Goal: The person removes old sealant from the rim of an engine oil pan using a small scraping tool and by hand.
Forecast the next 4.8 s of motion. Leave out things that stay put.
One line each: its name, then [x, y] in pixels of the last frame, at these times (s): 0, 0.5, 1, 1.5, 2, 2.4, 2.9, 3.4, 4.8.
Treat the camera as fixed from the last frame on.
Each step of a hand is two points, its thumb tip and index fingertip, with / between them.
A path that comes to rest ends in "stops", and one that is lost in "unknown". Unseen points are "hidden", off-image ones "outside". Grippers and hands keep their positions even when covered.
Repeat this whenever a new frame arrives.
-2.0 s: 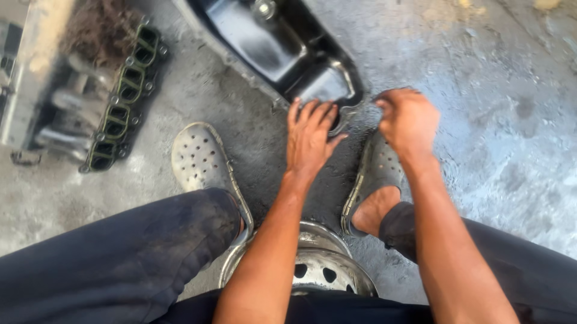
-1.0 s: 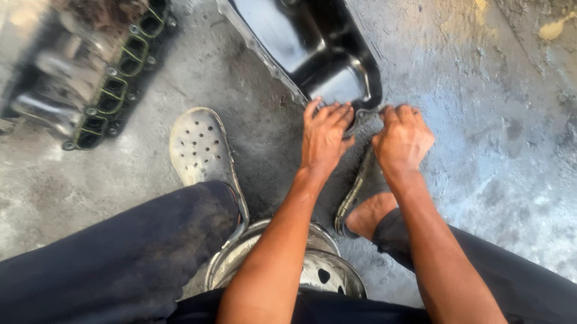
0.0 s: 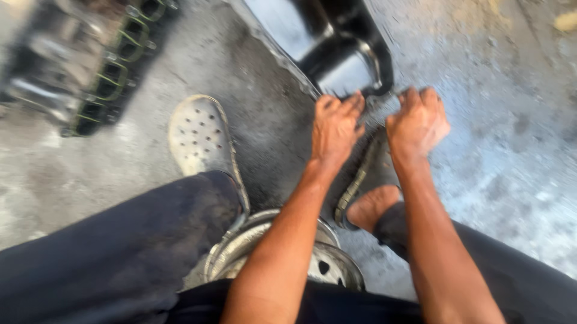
black metal engine oil pan: [311, 27] [310, 28] [310, 23] [312, 22] [310, 28] [311, 17] [318, 3] stops
small metal scraper blade: [395, 95] [389, 108] [386, 108] [397, 97] [390, 104] [386, 109] [383, 114] [382, 103] [381, 104]
left hand: [361, 129]/[358, 100] [360, 129]/[361, 101] [362, 125]/[363, 98] [361, 129]/[362, 101] [361, 126]/[361, 100] [363, 125]/[364, 97] [389, 112]/[376, 90] [389, 99]/[387, 91] [385, 79]/[386, 74]
right hand: [400, 109]/[400, 106] [399, 112]/[395, 105] [397, 120]/[401, 105] [403, 111]/[403, 105] [388, 117]/[390, 107] [396, 106]/[399, 110] [388, 117]/[386, 115] [384, 109]/[382, 104] [383, 107]/[379, 103]

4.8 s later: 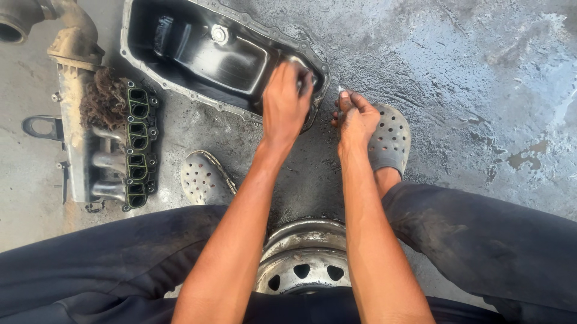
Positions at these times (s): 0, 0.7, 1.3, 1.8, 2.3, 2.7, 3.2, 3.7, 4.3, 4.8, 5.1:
black metal engine oil pan: [221, 58] [221, 58] [221, 58] [221, 58] [221, 58] [229, 68] [232, 71] [232, 72] [228, 72] [232, 73] [227, 74]
small metal scraper blade: [341, 91] [326, 89] [329, 89] [327, 89] [335, 85] [334, 81] [317, 91] [321, 85] [318, 84] [319, 77] [321, 81]
left hand: [307, 75]/[304, 71] [311, 98]/[320, 82] [306, 88]/[315, 83] [294, 70]/[314, 65] outside [328, 126]/[303, 95] [327, 120]/[309, 92] [326, 117]/[307, 90] [327, 119]/[309, 91] [331, 119]/[312, 89] [326, 119]/[307, 88]
right hand: [342, 93]/[341, 91] [330, 92]/[326, 85] [333, 97]/[328, 85] [330, 93]/[326, 86] [337, 91]/[337, 81] [336, 86]/[337, 79] [329, 87]/[322, 85] [338, 83]/[326, 84] [335, 88]/[323, 86] [327, 73]/[325, 76] [327, 78]/[326, 81]

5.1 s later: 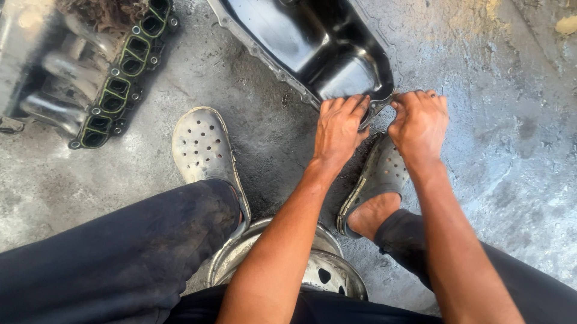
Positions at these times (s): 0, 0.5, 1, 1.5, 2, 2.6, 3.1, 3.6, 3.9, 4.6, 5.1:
black metal engine oil pan: [301, 38] [302, 35] [302, 35] [302, 35] [302, 35] [305, 36] [302, 37] [296, 40] [298, 42] [286, 32] [290, 24]
small metal scraper blade: [390, 100] [398, 115] [400, 117] [400, 116] [397, 118] [398, 98] [395, 98] [401, 93] [406, 88] [405, 80] [406, 92]
left hand: [365, 132]/[366, 97] [382, 117]/[371, 95] [382, 109]/[381, 101] [369, 96]/[373, 95] [417, 46]/[409, 49] [365, 116]/[408, 46] [338, 80]/[404, 62] [316, 122]/[364, 78] [320, 87]/[353, 85] [328, 91]/[351, 88] [327, 102]/[354, 89]
right hand: [398, 101]/[397, 103] [401, 112]/[404, 109] [403, 114]/[404, 112] [403, 115]/[405, 113] [399, 116]/[400, 114] [406, 103]/[405, 99] [404, 113]/[397, 103] [409, 98]/[405, 95] [411, 93]/[407, 91] [413, 93]/[408, 86] [412, 95]/[411, 83]

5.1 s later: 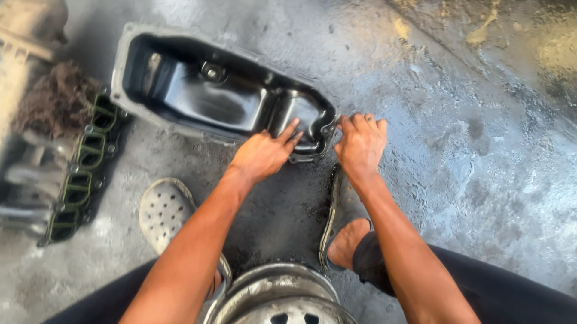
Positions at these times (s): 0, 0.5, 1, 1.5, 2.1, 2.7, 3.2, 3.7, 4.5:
small metal scraper blade: [338, 123] [338, 111] [337, 103] [341, 95] [338, 111] [339, 109] [337, 118] [339, 111] [341, 118]
right hand: [345, 124]/[339, 115] [340, 130]/[342, 111] [346, 110]/[342, 101] [351, 106]/[345, 99] [347, 109]/[342, 103] [346, 116]/[341, 109] [343, 115]/[340, 110] [350, 103]/[344, 101] [350, 116]/[343, 110]

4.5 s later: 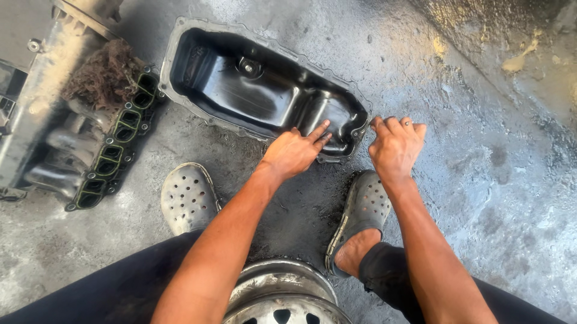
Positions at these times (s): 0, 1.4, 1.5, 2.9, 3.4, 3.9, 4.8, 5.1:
small metal scraper blade: [371, 125] [355, 137] [357, 138] [355, 147] [359, 156] [347, 155] [358, 130] [349, 151]
right hand: [380, 124]/[373, 117] [364, 141]/[361, 127] [364, 139]/[361, 127] [362, 148]/[358, 144] [364, 160]/[363, 157] [352, 154]/[356, 151] [362, 129]/[363, 128] [359, 153]/[356, 146]

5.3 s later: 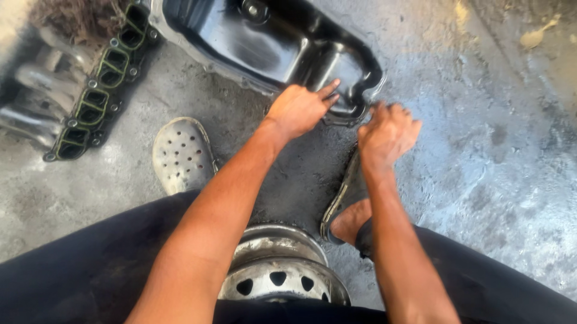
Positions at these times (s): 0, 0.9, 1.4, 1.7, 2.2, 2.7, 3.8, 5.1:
black metal engine oil pan: [265, 45] [269, 27] stops
small metal scraper blade: [370, 108] [350, 119] [347, 116] [349, 115] [346, 119] [348, 117] [347, 119] [365, 113]
left hand: [311, 103]/[334, 97] [352, 120]/[348, 108] [348, 120]/[352, 114] [343, 118]/[347, 111] [357, 105]/[366, 97] [338, 109]/[343, 111] [345, 98]/[347, 97] [351, 112]/[351, 94]
right hand: [377, 115]/[378, 108] [356, 123]/[351, 118] [348, 124]/[346, 116] [352, 121]/[348, 116] [350, 123]/[345, 117] [353, 119]/[344, 117] [348, 124]/[343, 115] [372, 115]/[372, 110]

